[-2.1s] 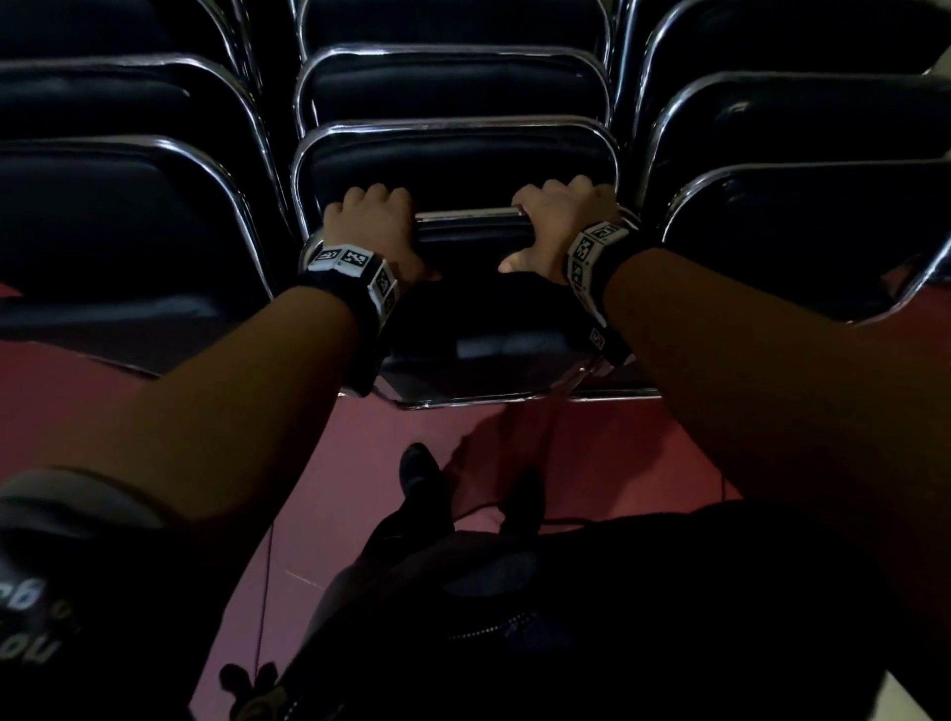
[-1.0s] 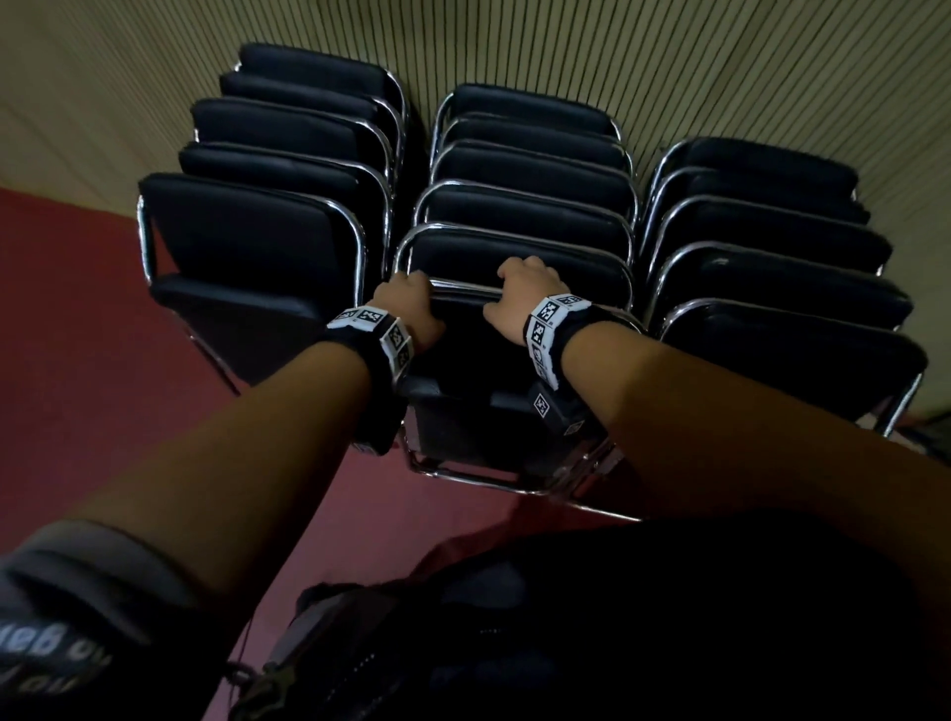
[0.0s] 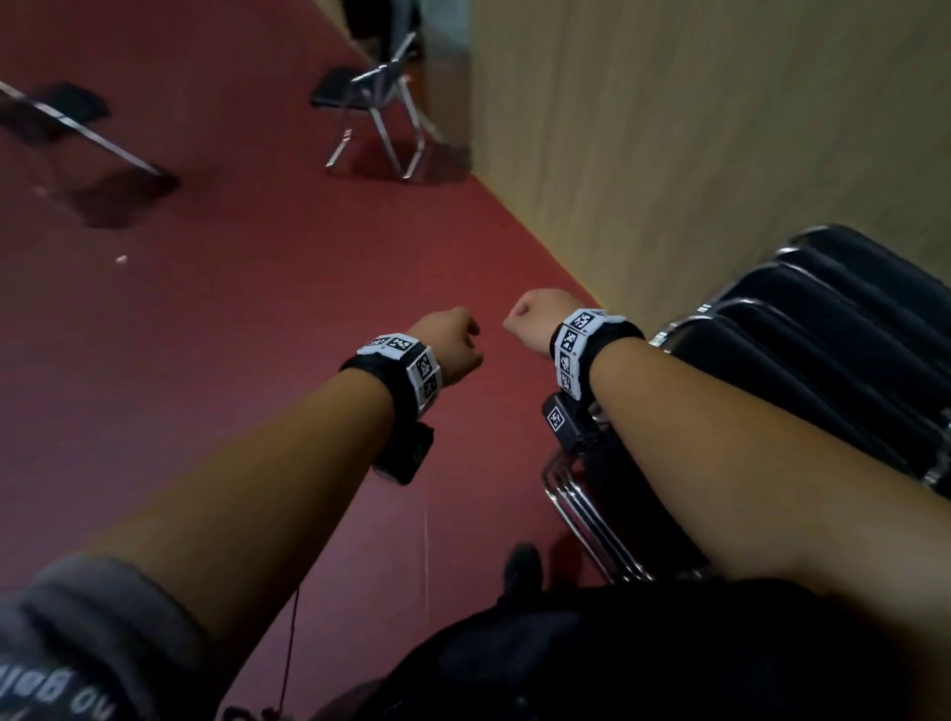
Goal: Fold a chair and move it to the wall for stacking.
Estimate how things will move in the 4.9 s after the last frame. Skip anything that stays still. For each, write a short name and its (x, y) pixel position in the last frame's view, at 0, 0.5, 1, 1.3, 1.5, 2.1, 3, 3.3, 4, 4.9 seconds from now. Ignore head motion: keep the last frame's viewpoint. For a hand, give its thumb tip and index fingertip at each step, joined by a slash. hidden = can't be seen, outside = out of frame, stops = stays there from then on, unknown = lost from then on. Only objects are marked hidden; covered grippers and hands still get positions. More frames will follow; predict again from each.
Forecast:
black folding chair with chrome frame: (369, 95) (369, 95) (369, 95) (369, 95) (369, 95) (369, 95) (369, 95) (369, 95) (387, 97) (368, 114)
left hand: (475, 349)/(474, 328) (301, 250)/(301, 246) (250, 180)/(252, 182) (254, 111)/(259, 116) (269, 85)/(275, 91) (289, 17)/(293, 25) outside outside outside outside
right hand: (509, 321)/(514, 334) (336, 223)/(348, 236) (284, 166)/(297, 176) (291, 100)/(303, 112) (311, 80)/(322, 93) (325, 16)/(333, 29) outside outside outside (388, 32)/(391, 40)

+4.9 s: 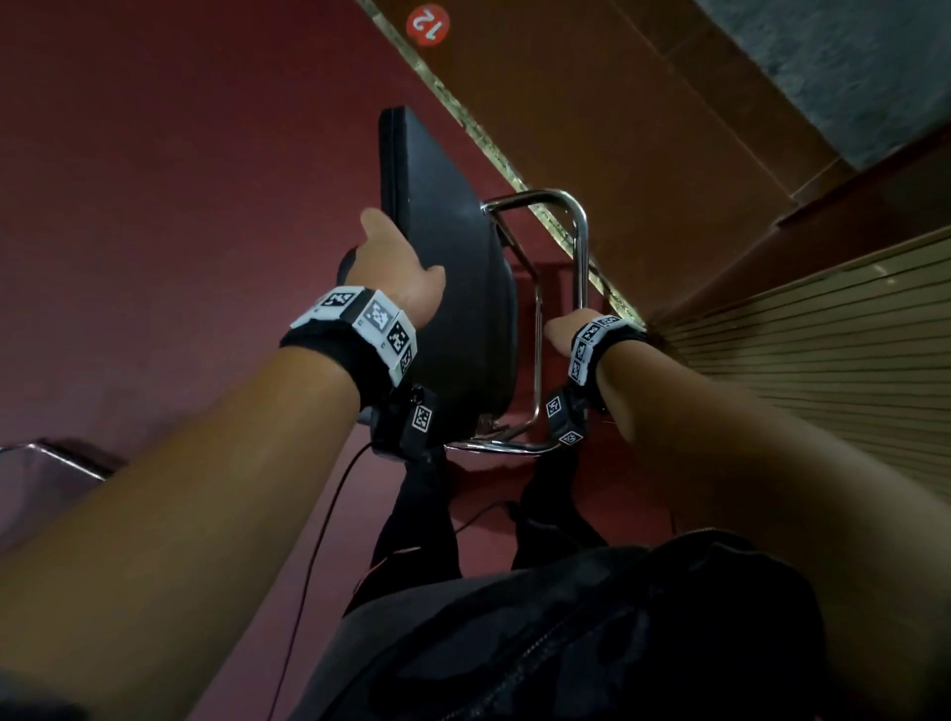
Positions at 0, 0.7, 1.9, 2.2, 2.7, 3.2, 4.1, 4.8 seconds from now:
black folding chair with chrome frame: (453, 327) (433, 324) (459, 334) (532, 328) (570, 327) (590, 320) (624, 380) (607, 452)
left hand: (430, 264)/(387, 236) (414, 279)/(376, 242) (473, 319)/(447, 227) (585, 315)/(579, 257) (505, 346)/(473, 261) (565, 342)/(556, 310) (718, 283)/(815, 230) (734, 515)/(784, 488)
right hand: (559, 339)/(563, 337) (494, 274)/(488, 326) (410, 227)/(464, 259) (597, 211)/(609, 253) (705, 246)/(736, 264) (709, 210)/(743, 234) (750, 306)/(778, 290) (680, 554)/(720, 577)

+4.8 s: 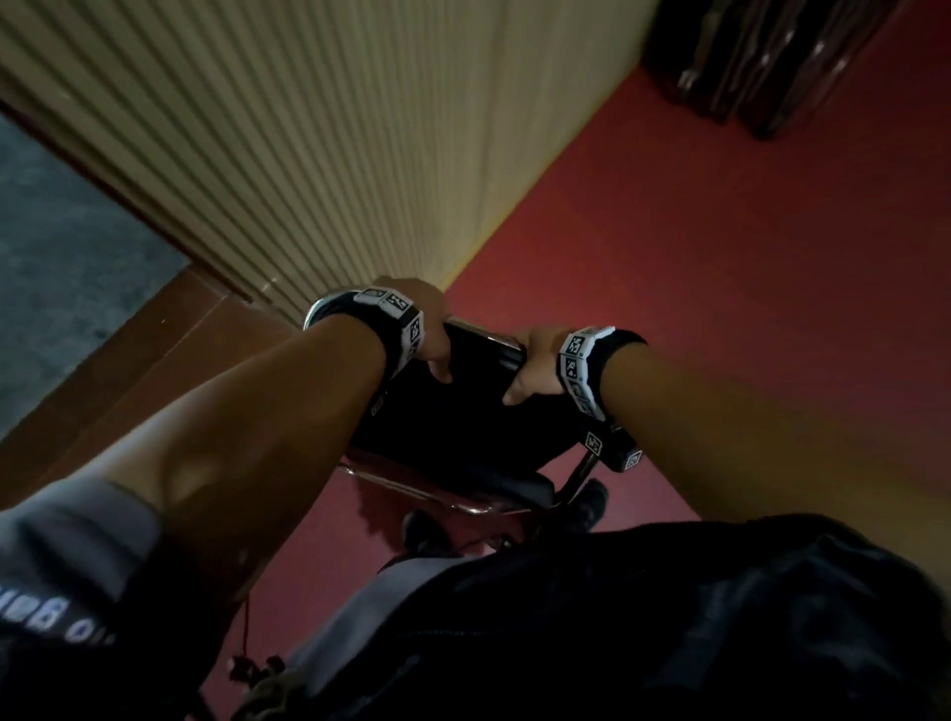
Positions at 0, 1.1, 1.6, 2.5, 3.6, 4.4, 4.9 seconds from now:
black folding chair with chrome frame: (468, 416) (769, 271) (788, 235) outside outside outside outside
left hand: (456, 385)/(433, 344) (851, 178)/(851, 155) (907, 109)/(898, 93) outside outside outside outside
right hand: (502, 404)/(513, 363) (938, 202)/(932, 179) outside outside outside outside outside

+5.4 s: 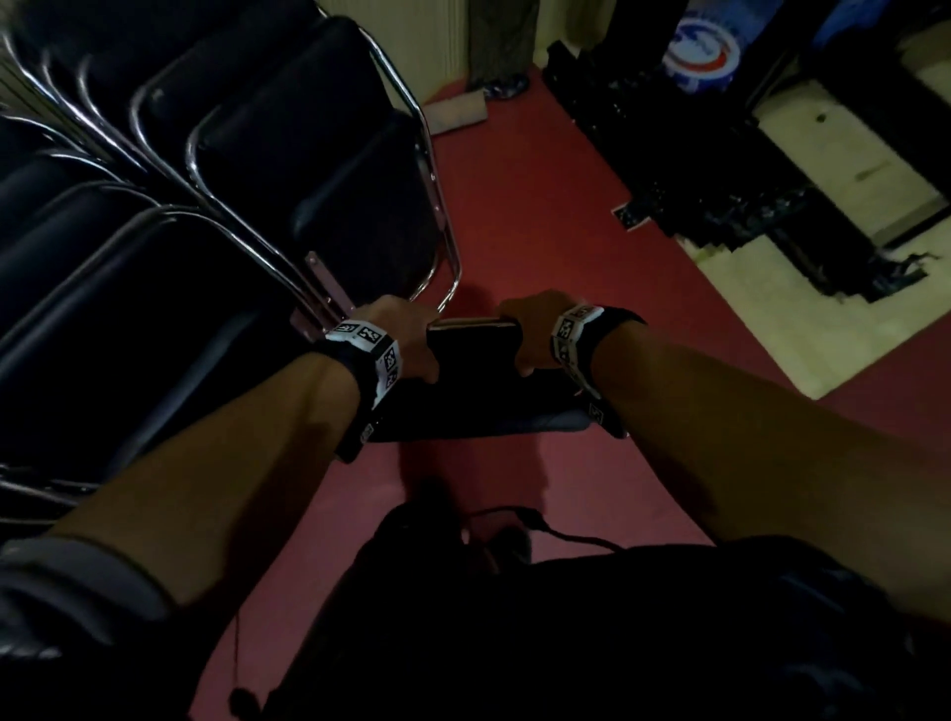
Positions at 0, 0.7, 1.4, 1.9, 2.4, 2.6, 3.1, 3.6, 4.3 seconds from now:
black folding chair with chrome frame: (475, 384) (425, 284) (369, 230) (376, 235) (377, 244) (377, 244) hidden hidden hidden
left hand: (439, 380)/(430, 349) (374, 206)/(354, 194) (331, 129)/(287, 124) (328, 142)/(277, 130) (224, 195)/(206, 200) (146, 290)/(129, 293) outside outside unknown
right hand: (523, 373)/(507, 335) (427, 176)/(393, 157) (361, 94)/(322, 94) (363, 97)/(327, 98) (217, 162)/(191, 160) (136, 242)/(152, 248) outside outside unknown

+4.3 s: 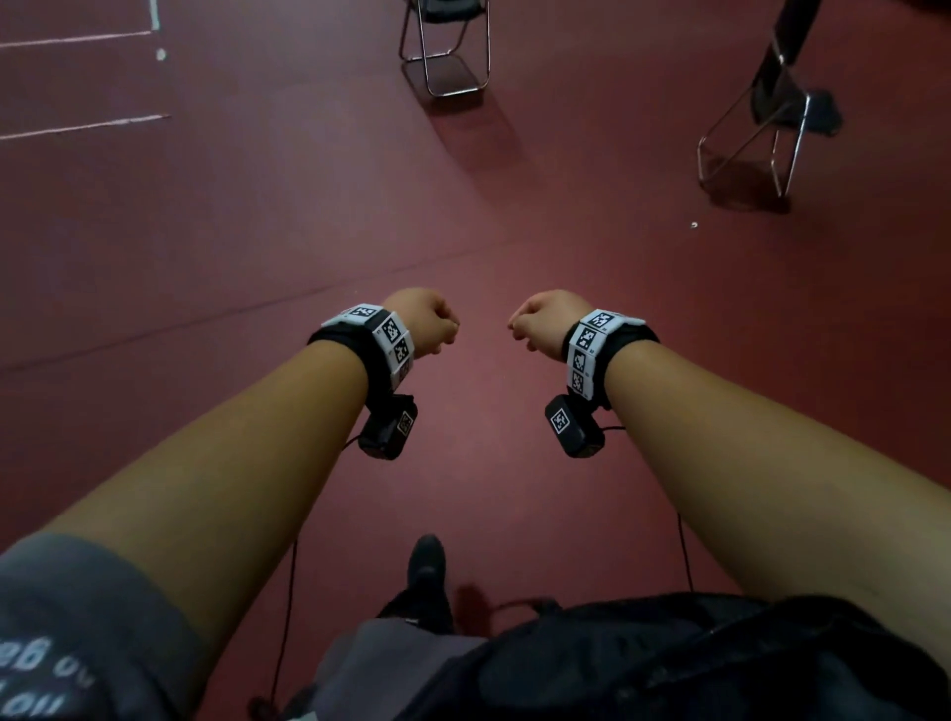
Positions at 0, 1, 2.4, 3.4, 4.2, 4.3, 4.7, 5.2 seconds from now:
black folding chair with worn backrest corners: (446, 21) (446, 21) (446, 21) (454, 22) (454, 28) (456, 29) (460, 36) (456, 41)
left hand: (447, 331)/(453, 336) (459, 54)/(464, 56) outside outside outside outside stops
right hand: (517, 324)/(511, 335) (494, 51)/(493, 60) outside outside outside outside outside outside

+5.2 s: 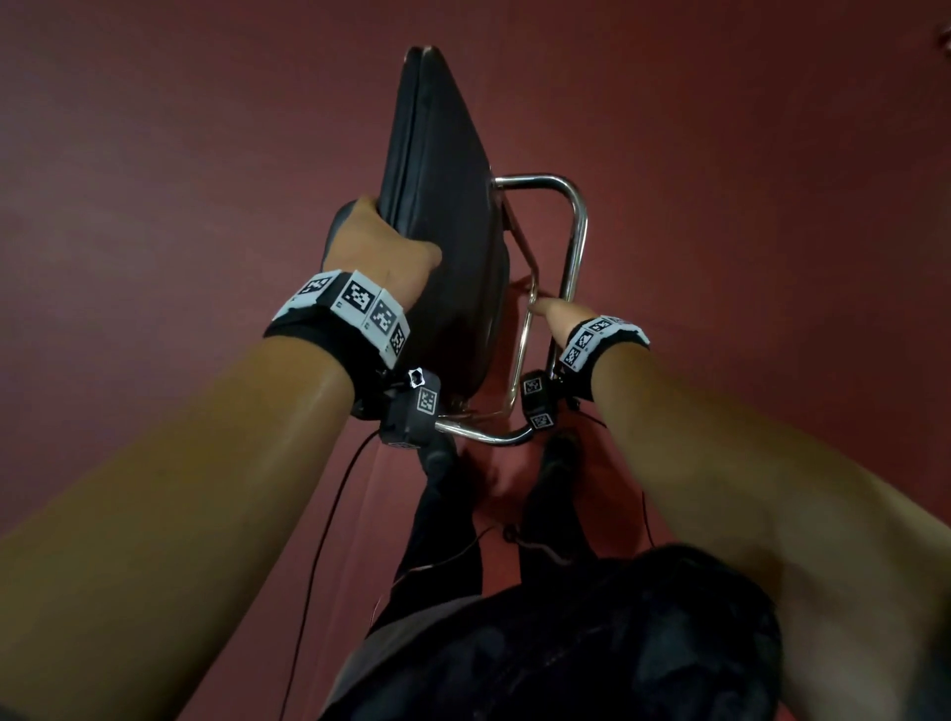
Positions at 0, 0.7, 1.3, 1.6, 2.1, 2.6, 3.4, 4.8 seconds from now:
black folding chair with worn backrest corners: (446, 290) (356, 287) (342, 319) (404, 355) (564, 329) (588, 330) (687, 347) (747, 115)
left hand: (428, 249)/(402, 219) (410, 275)/(371, 249) (407, 327)/(368, 256) (497, 363)/(457, 278) (614, 382)/(623, 359) (488, 295)/(448, 253) (609, 332)/(618, 309) (735, 81)/(809, 5)
right hand: (530, 305)/(554, 318) (419, 230)/(426, 311) (336, 228)/(409, 263) (440, 260)/(460, 302) (650, 251)/(686, 267) (707, 260)/(732, 283) (791, 213)/(797, 279) outside/(802, 66)

